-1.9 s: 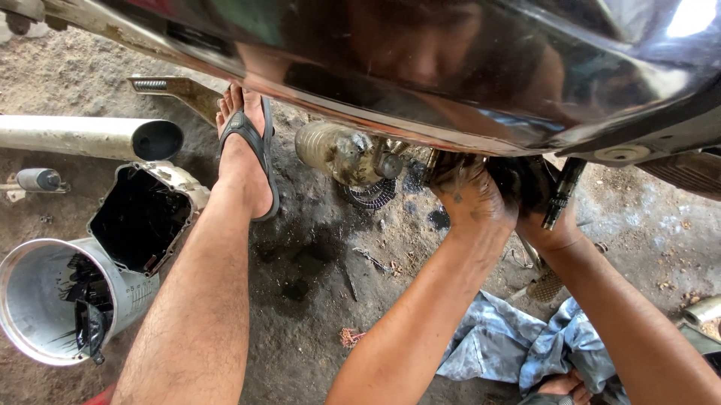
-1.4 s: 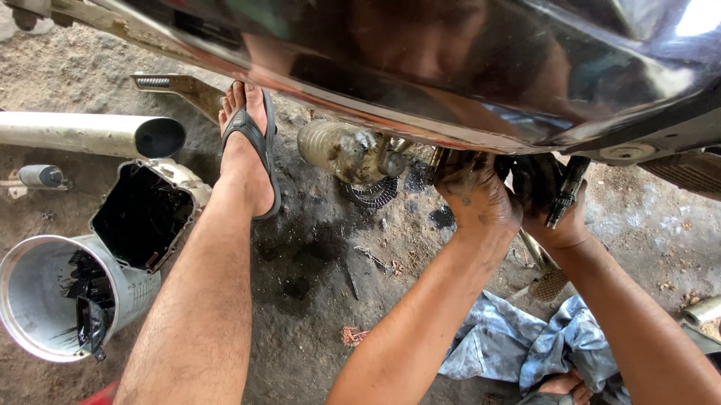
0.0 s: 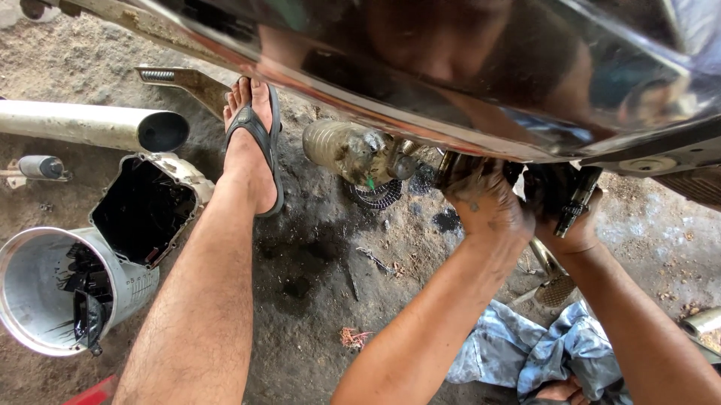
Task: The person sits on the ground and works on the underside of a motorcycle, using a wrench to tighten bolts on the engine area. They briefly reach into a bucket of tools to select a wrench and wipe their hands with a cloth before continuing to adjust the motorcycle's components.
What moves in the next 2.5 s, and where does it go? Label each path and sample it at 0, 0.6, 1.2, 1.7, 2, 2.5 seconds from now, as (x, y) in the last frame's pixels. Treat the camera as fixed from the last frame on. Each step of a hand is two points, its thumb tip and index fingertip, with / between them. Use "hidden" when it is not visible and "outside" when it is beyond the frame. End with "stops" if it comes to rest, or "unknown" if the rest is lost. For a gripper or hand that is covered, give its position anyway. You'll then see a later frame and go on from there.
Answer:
blue-handled screwdriver: hidden hidden hidden hidden (533, 206) (654, 339)
left hand: (493, 153)/(481, 151) (431, 166)/(425, 166) (485, 161)/(476, 165) (497, 165)/(487, 173) (492, 199)/(489, 190) (511, 285)/(505, 272)
right hand: (573, 182)/(536, 164) (534, 185)/(539, 168) (543, 185)/(542, 186) (547, 187)/(545, 178) (560, 243)/(558, 228) outside/(662, 396)

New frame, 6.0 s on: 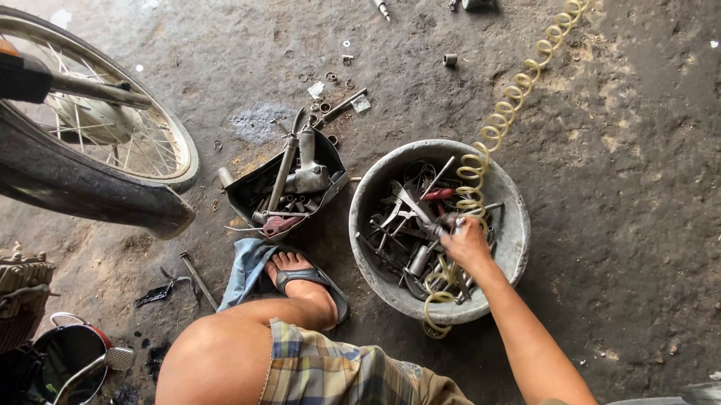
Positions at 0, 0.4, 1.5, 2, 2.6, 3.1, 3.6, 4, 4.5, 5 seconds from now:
light blue rag: (244, 270) (234, 315) (223, 308) (231, 308) (213, 314) (209, 315) (199, 319) (204, 326) (193, 325) (180, 329)
long flat steel blade: (415, 208) (411, 185) (197, 398) (218, 403) outside (231, 388) (239, 363) (229, 376) (211, 380) (209, 378)
right hand: (444, 234)/(444, 224) (415, 176)/(417, 180) (180, 398)/(188, 393) (189, 394)/(205, 388) (168, 404)/(181, 404) (204, 371)/(211, 372) (210, 360)/(195, 365) (193, 378)/(203, 381) (182, 373)/(175, 377) (177, 371)/(190, 369)

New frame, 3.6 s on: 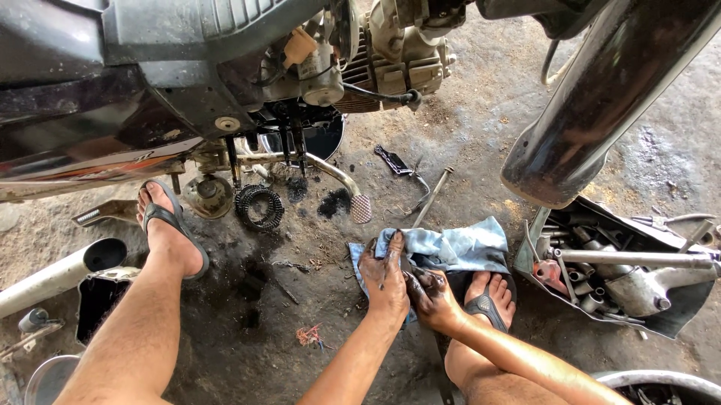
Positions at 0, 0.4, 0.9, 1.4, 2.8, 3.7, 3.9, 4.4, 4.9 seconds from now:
light blue rag: (437, 250) (422, 248) (437, 252) (430, 245) stops
long flat steel blade: (431, 326) (430, 336) (425, 325) (424, 320) (364, 190) (342, 202) (354, 197) (353, 199) hidden
left hand: (401, 238)/(395, 237) (365, 225)/(349, 234) (393, 242)/(394, 241) (404, 255)/(415, 242) (250, 158)/(256, 153) (262, 128)/(260, 120) (260, 129)/(260, 119) (274, 131)/(273, 122) (282, 126)/(282, 115)
right hand: (413, 287)/(405, 276) (407, 292)/(406, 302) (411, 283)/(405, 278) (413, 279)/(416, 289) (328, 172)/(310, 161) (281, 156)/(290, 143) (295, 152)/(301, 141) (292, 153)/(305, 144) (298, 145)/(308, 142)

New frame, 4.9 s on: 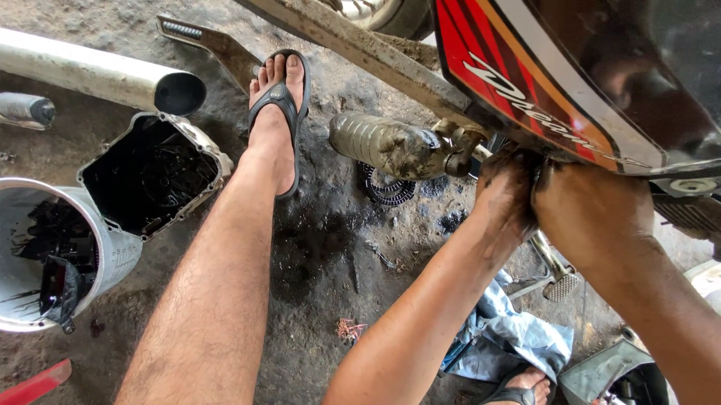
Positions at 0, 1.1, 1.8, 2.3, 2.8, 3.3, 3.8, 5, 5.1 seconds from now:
long flat steel blade: hidden (582, 294) (579, 295) (571, 287) (573, 294) (576, 301) (565, 295) (560, 324) (556, 321)
left hand: (537, 148)/(546, 138) (535, 142)/(539, 134) (526, 147)/(538, 138) (527, 149)/(538, 138) (519, 150)/(534, 145) (517, 165)/(528, 156) (518, 157)/(527, 142) (505, 213)/(503, 208) (507, 201)/(508, 192)
right hand: (554, 195)/(562, 200) (541, 185)/(551, 189) (537, 196)/(548, 189) (545, 192)/(544, 174) (546, 195)/(551, 196) (534, 192)/(548, 190) (534, 187)/(541, 184) (550, 258)/(540, 228) (545, 252)/(542, 225)

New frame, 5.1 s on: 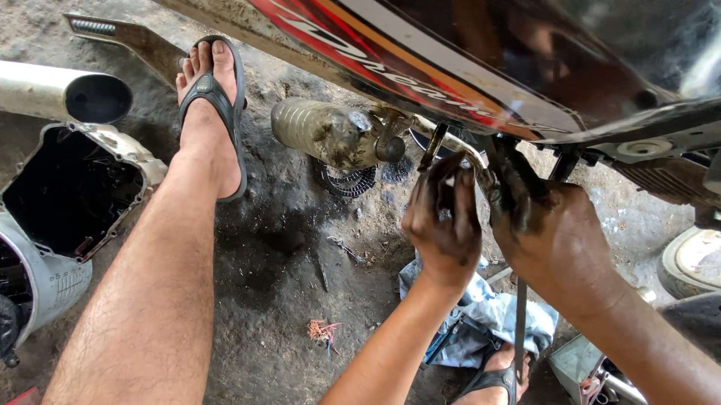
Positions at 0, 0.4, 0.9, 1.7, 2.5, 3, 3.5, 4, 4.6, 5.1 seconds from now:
long flat steel blade: (522, 290) (526, 288) (462, 276) (537, 277) (505, 269) (495, 260) (532, 268) (501, 272) (479, 268) (521, 291)
left hand: (461, 171)/(461, 162) (475, 137)/(483, 128) (474, 137)/(487, 136) (480, 130)/(480, 110) (489, 139)/(494, 138) (472, 128)/(480, 120) (480, 143)/(483, 135) (468, 142)/(483, 140) (455, 138)/(478, 131) (471, 163)/(489, 159)
right hand: (507, 220)/(502, 193) (502, 205)/(503, 175) (475, 236)/(470, 214) (502, 185)/(496, 162) (489, 173)/(488, 178) (480, 160)/(478, 146) (492, 187)/(494, 177) (477, 181)/(479, 177) (462, 158)/(464, 155) (483, 196)/(482, 185)

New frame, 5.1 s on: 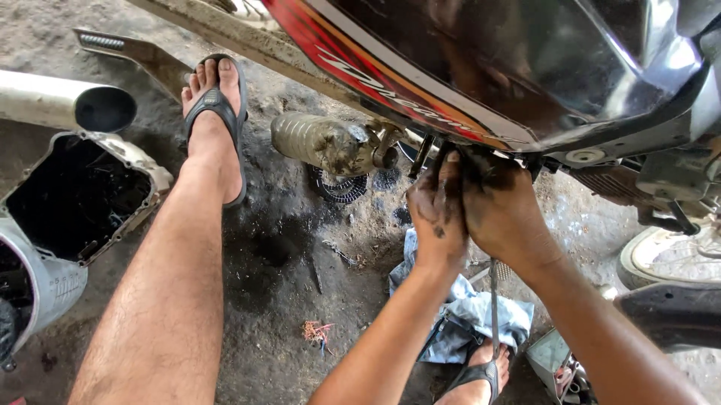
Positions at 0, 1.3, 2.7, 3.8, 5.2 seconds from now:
long flat steel blade: (493, 270) (517, 254) (460, 250) (473, 251) (466, 240)
left hand: (450, 159)/(466, 157) (440, 150)/(450, 157) (431, 138)/(441, 139) (434, 142)/(437, 133) (430, 139)/(436, 136)
right hand: (461, 189)/(460, 180) (460, 167)/(453, 147) (436, 169)/(435, 146) (447, 175)/(443, 155) (441, 166)/(438, 147)

